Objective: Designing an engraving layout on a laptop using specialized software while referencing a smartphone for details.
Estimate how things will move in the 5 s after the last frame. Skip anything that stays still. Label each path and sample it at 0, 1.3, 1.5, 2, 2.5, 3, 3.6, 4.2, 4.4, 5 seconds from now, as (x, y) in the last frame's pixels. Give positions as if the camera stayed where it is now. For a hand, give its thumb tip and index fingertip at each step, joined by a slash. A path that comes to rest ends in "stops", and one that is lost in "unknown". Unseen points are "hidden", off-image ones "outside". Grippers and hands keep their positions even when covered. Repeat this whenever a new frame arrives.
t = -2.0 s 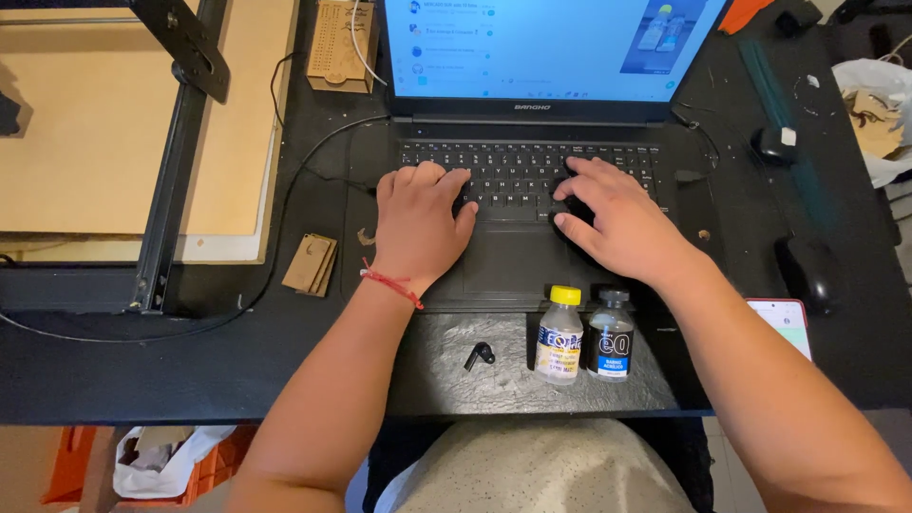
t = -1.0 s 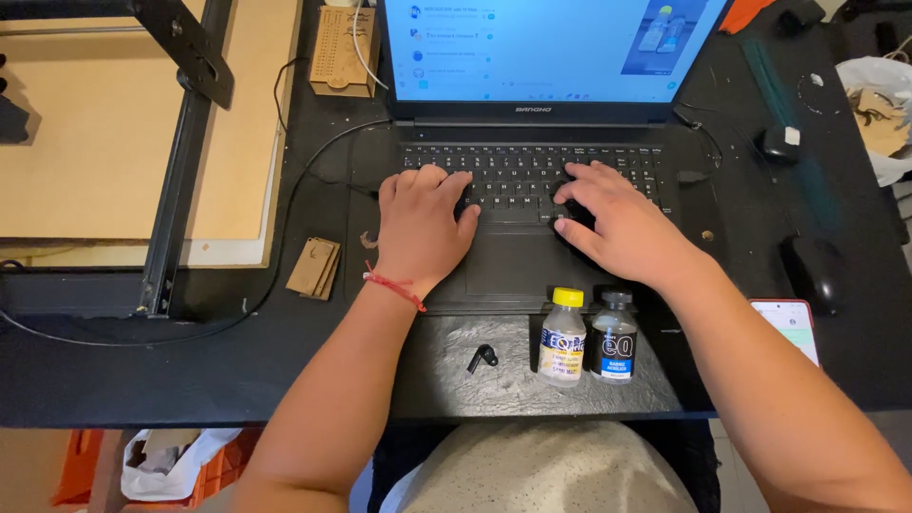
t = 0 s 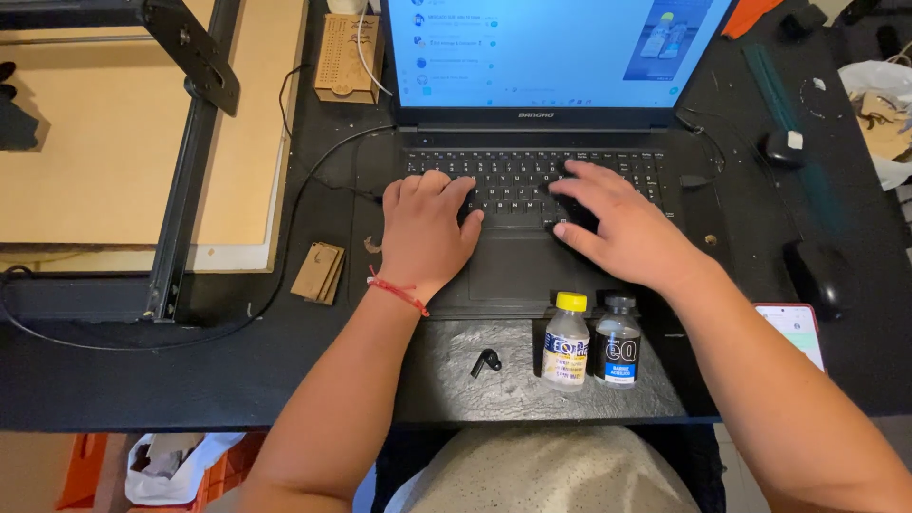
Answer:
right hand: (565, 226)/(558, 185) (590, 199)/(583, 150) (587, 202)/(578, 154) (578, 210)/(567, 167) (574, 212)/(563, 170) (575, 214)/(565, 172) (577, 211)/(564, 172) (574, 215)/(561, 178) (573, 217)/(560, 182) (575, 226)/(562, 190)

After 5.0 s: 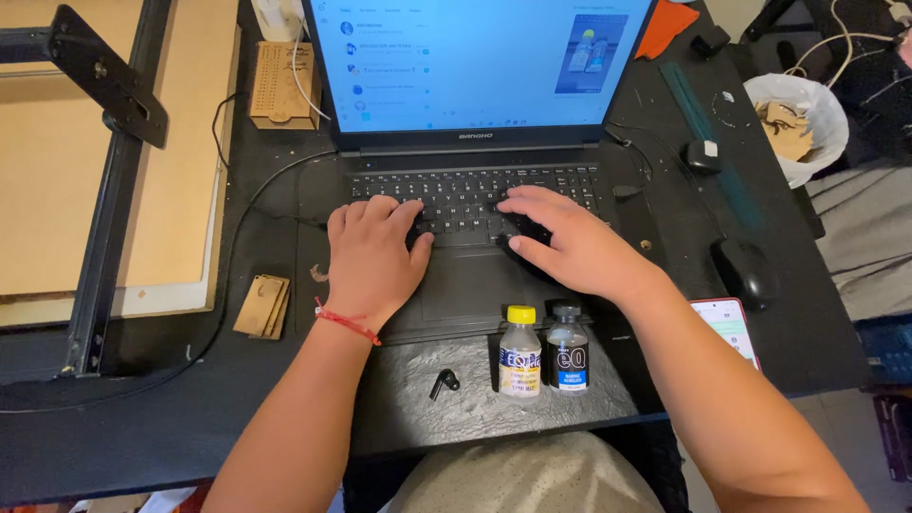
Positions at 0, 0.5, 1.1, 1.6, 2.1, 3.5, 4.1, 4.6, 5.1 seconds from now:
clear bottle with yellow cap: (520, 353) (520, 353) (520, 353) (520, 353) (520, 353) (549, 383) hidden hidden (635, 71)
black-labeled bottle with black cap: (567, 351) (567, 351) (567, 351) (567, 351) (567, 351) (575, 411) (772, 76) (679, 92) (679, 92)
left hand: (423, 237)/(415, 207) (424, 237)/(415, 209) (425, 237)/(415, 209) (426, 237)/(416, 209) (426, 238)/(416, 210) (583, 402)/(574, 362) (693, 56)/(700, 51) (677, 48)/(687, 18) (674, 302)/(674, 247)
right hand: (517, 243)/(503, 209) (561, 281)/(548, 250) (497, 236)/(488, 202) (453, 249)/(454, 203) (455, 250)/(457, 203) (561, 402)/(551, 358) (763, 77)/(789, 29) (707, 73)/(749, 16) (802, 306)/(814, 272)

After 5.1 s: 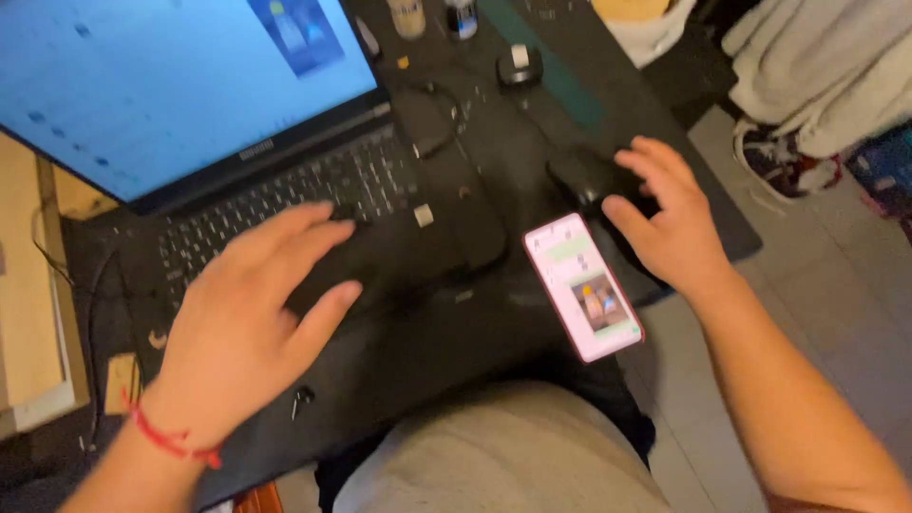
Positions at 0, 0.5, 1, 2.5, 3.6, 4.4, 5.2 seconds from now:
smartphone in red case: (584, 286) (567, 304) (564, 296) (473, 303) stops
left hand: (350, 289)/(344, 228) (226, 433)/(222, 414) (226, 447)/(225, 434) (167, 393)/(152, 372) (205, 384)/(157, 350) (218, 386)/(161, 349) (209, 388)/(156, 348)
right hand: (614, 205)/(619, 161) (580, 342)/(614, 279) (584, 316)/(591, 285) (556, 191)/(562, 155) (568, 194)/(572, 157) (573, 199)/(575, 165) (572, 196)/(580, 151)

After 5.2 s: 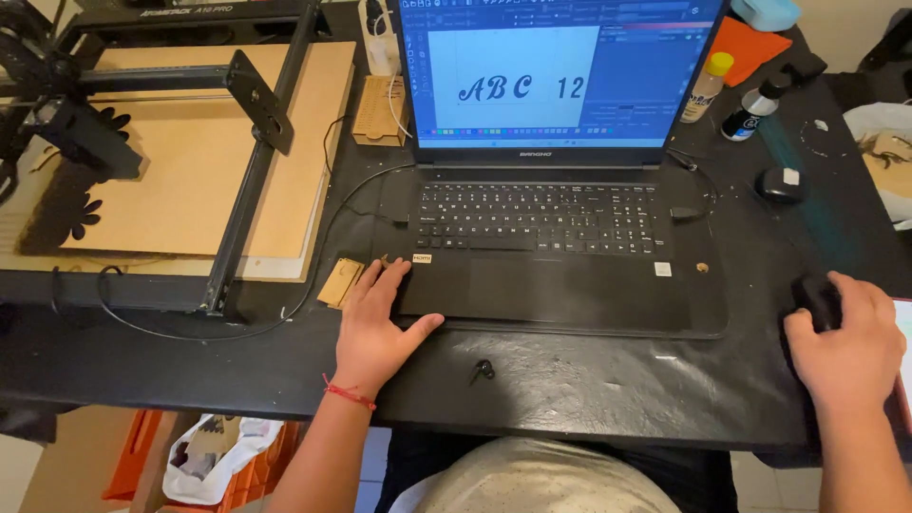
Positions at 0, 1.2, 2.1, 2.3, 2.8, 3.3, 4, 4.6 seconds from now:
left hand: (438, 315)/(407, 263) (438, 315)/(407, 264) (440, 314)/(411, 266) (436, 312)/(412, 266) (435, 310)/(411, 266) (434, 308)/(411, 267) (478, 294)/(460, 252) (461, 267)/(442, 230)
right hand: (805, 314)/(829, 278) (798, 310)/(816, 281) (800, 308)/(816, 282) (797, 306)/(817, 281) (800, 307)/(816, 283) (800, 306)/(820, 279) (799, 308)/(820, 281) (792, 309)/(806, 282)

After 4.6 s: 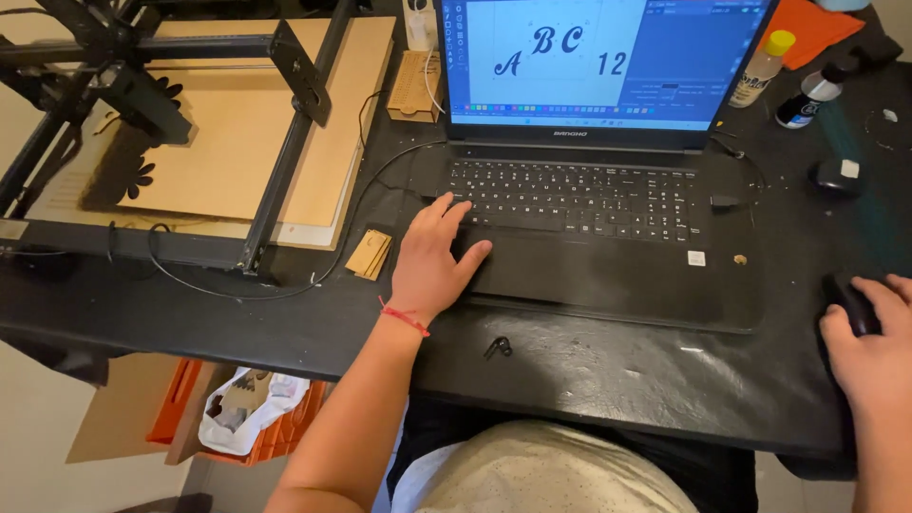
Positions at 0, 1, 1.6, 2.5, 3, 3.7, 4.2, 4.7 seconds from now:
left hand: (485, 243)/(468, 206) (482, 241)/(467, 206) (482, 241)/(466, 206) (576, 254)/(566, 204) (670, 233)/(655, 184) (677, 235)/(660, 187) (678, 236)/(660, 188) (553, 242)/(536, 195)

